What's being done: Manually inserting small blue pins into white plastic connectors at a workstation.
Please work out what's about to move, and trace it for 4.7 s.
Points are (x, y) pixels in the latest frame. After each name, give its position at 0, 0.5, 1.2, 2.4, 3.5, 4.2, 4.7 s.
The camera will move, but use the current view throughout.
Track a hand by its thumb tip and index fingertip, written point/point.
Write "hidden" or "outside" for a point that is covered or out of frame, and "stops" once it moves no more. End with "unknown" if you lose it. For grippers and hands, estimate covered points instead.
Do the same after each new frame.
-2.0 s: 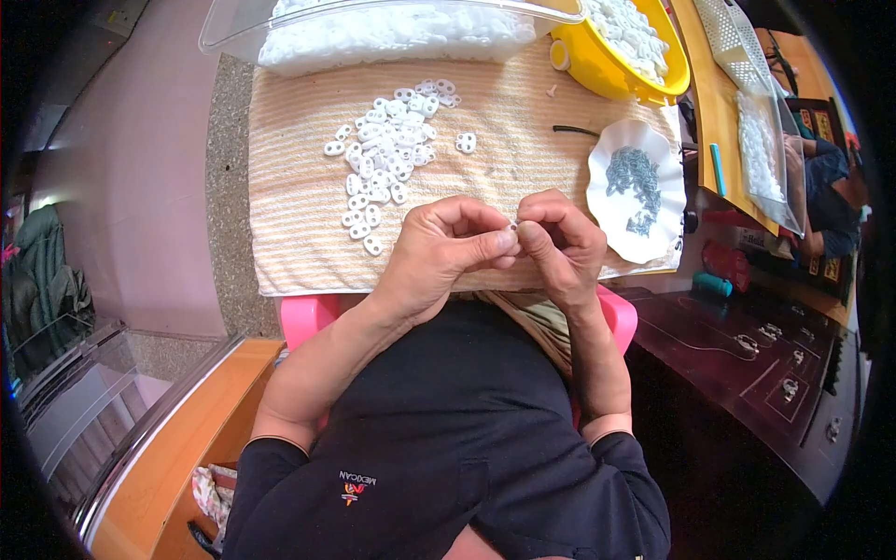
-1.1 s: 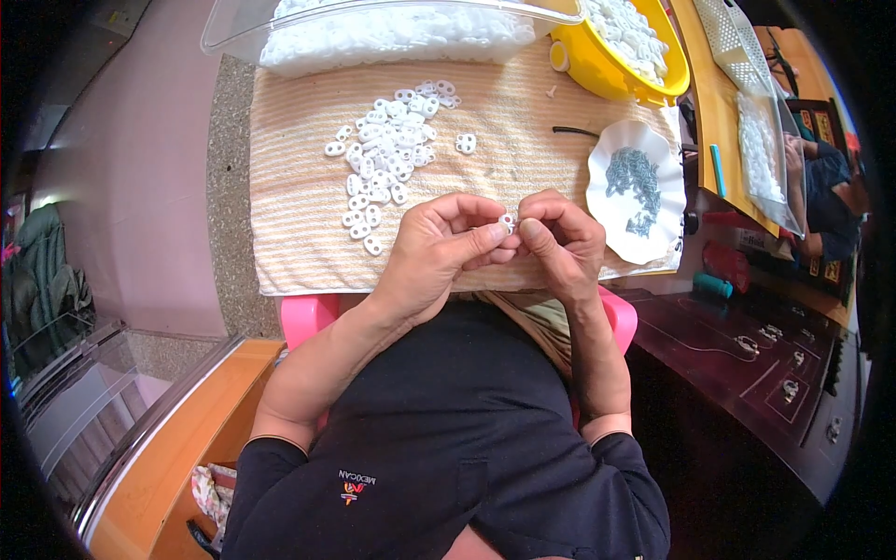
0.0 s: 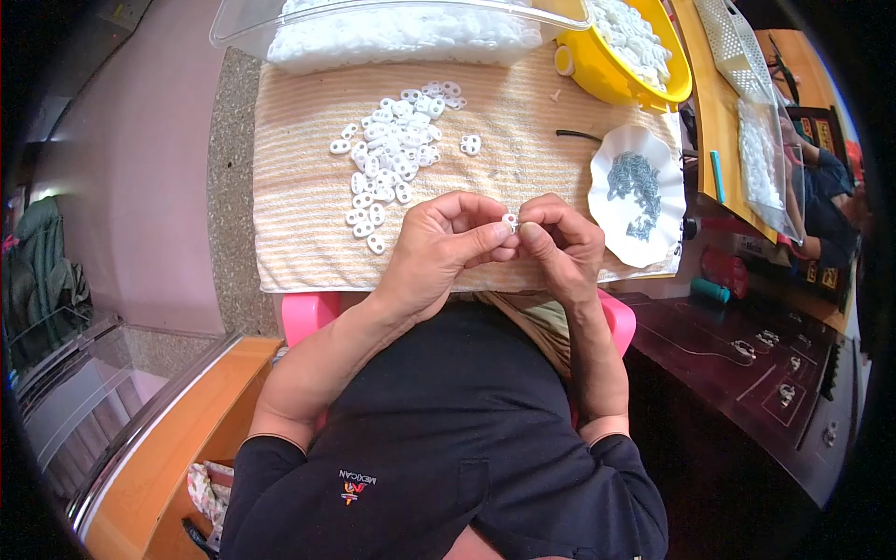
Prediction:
white two-hole plastic insert: (510, 221) (509, 224) (507, 217) (449, 161) (439, 153) (462, 175) (465, 179)
white plastic connector housing: (475, 144) (475, 144) (475, 144) (475, 144) (478, 144) (481, 184) (498, 184)
left hand: (500, 227)/(503, 213) (503, 228)/(504, 219) (501, 226)/(504, 211) (438, 171)/(437, 154) (427, 165)/(425, 148) (448, 182)/(447, 165) (452, 187)/(451, 170)
right hand: (525, 227)/(522, 220) (520, 229)/(520, 227) (522, 226)/(515, 215) (504, 169)/(507, 155) (481, 157)/(483, 139) (484, 199)/(480, 170) (501, 196)/(492, 171)

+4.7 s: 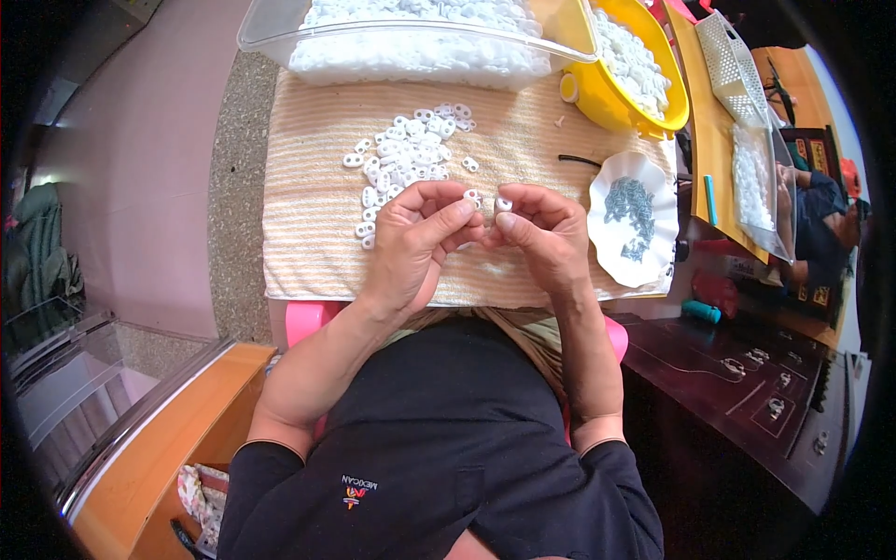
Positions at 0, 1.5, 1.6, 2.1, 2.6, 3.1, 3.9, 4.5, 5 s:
white two-hole plastic insert: (473, 199) (485, 208) (485, 208) (487, 211) (490, 214) (492, 214) (500, 224) (500, 231) (507, 238)
white plastic connector housing: (504, 204) (503, 208) (503, 208) (499, 210) (499, 215) (501, 216) (509, 224) (508, 232) (512, 241)
left hand: (461, 205)/(460, 190) (475, 210)/(477, 203) (475, 210)/(477, 203) (479, 214)/(481, 205) (483, 218)/(485, 208) (483, 216)/(488, 206) (481, 220)/(489, 212) (489, 228)/(487, 228) (497, 235)/(495, 235)
right hand: (506, 217)/(498, 192) (504, 223)/(502, 191) (505, 223)/(502, 192) (503, 226)/(500, 194) (502, 232)/(497, 199) (503, 233)/(498, 202) (507, 239)/(504, 207) (506, 249)/(503, 213) (507, 255)/(503, 222)

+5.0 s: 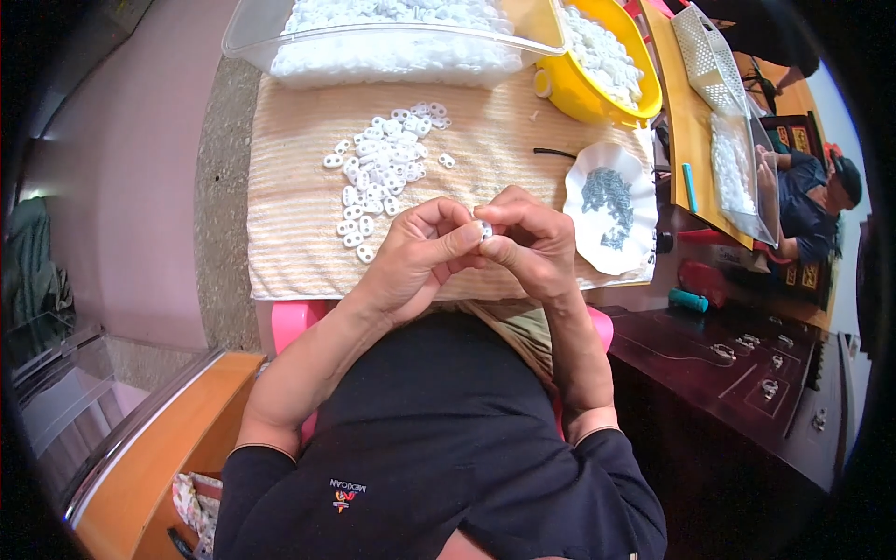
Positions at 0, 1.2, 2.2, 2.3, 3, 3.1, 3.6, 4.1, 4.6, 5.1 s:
white two-hole plastic insert: (447, 161) (447, 161) (447, 161) (447, 161) hidden hidden hidden hidden (458, 188) (458, 189)
left hand: (471, 227)/(469, 227) (418, 177)/(420, 177) (400, 165)/(398, 161) (396, 164)/(394, 159) (408, 169)/(405, 162) (411, 170)/(406, 162) (444, 185)/(442, 175) (453, 199)/(464, 189) (444, 190)/(457, 181) (443, 188)/(446, 182)
right hand: (482, 246)/(477, 215) (483, 234)/(482, 218) (481, 197)/(479, 182) (479, 194)/(477, 179) (453, 168)/(461, 165) (454, 166)/(460, 164) (456, 192)/(458, 178) (471, 198)/(475, 180) (496, 185)/(485, 171) (486, 195)/(478, 186)

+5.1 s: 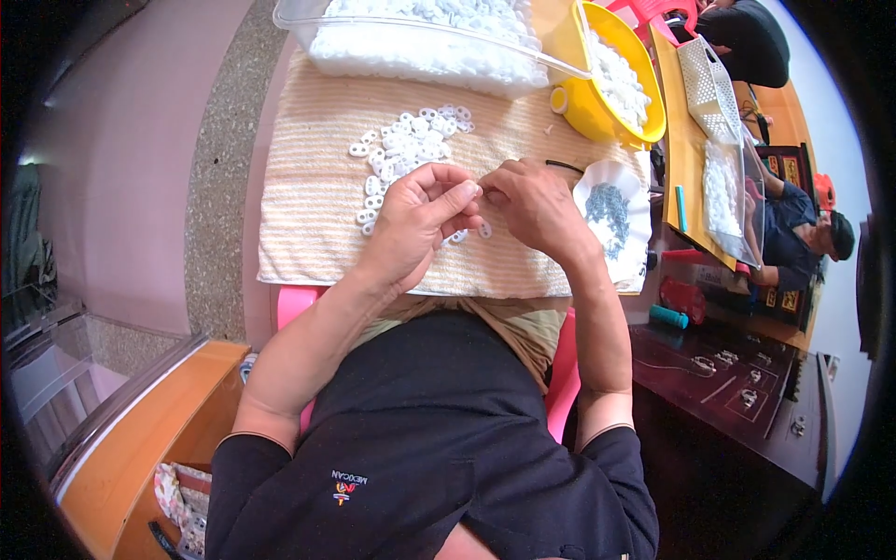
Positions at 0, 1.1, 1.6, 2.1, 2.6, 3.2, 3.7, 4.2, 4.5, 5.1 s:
white two-hole plastic insert: (477, 189) (486, 202) (486, 206) (487, 207) (485, 210) (489, 210) (491, 213) (484, 206) (461, 173) (464, 179)
left hand: (469, 186)/(471, 180) (476, 203)/(484, 191) (478, 209)/(483, 198) (481, 210)/(483, 200) (484, 213)/(487, 205) (488, 215)/(489, 205) (488, 217)/(491, 207) (480, 207)/(482, 200) (456, 178)/(458, 168) (459, 185)/(460, 172)
right hand: (500, 197)/(493, 188) (501, 207)/(495, 196) (499, 214)/(494, 203) (498, 213)/(493, 207) (497, 214)/(490, 215) (501, 216)/(492, 211) (503, 217)/(498, 211) (513, 217)/(510, 206) (499, 227)/(501, 214) (483, 240)/(488, 226)

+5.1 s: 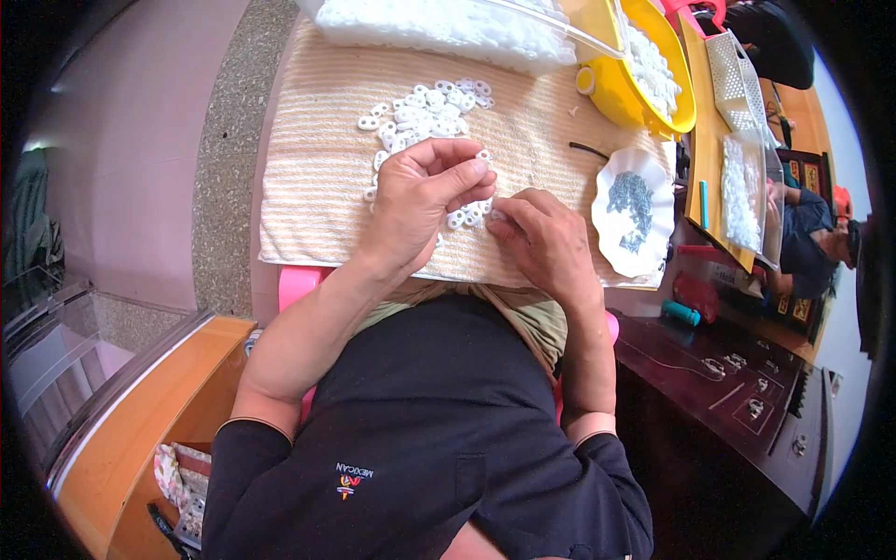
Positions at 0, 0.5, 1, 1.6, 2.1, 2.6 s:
white two-hole plastic insert: (483, 158) (484, 160) (494, 178) (500, 189) (504, 195) (504, 195)
white plastic connector housing: (498, 216) (509, 205) (526, 201) (526, 197) (526, 196) hidden
left hand: (477, 164)/(479, 150) (479, 165)/(480, 157) (487, 181)/(488, 173) (495, 193)/(497, 183) (499, 197)/(501, 186) (500, 197)/(502, 189)
right hand: (500, 225)/(506, 210) (512, 221)/(510, 193) (524, 213)/(523, 190) (524, 211)/(523, 182) (526, 210)/(524, 182) unknown

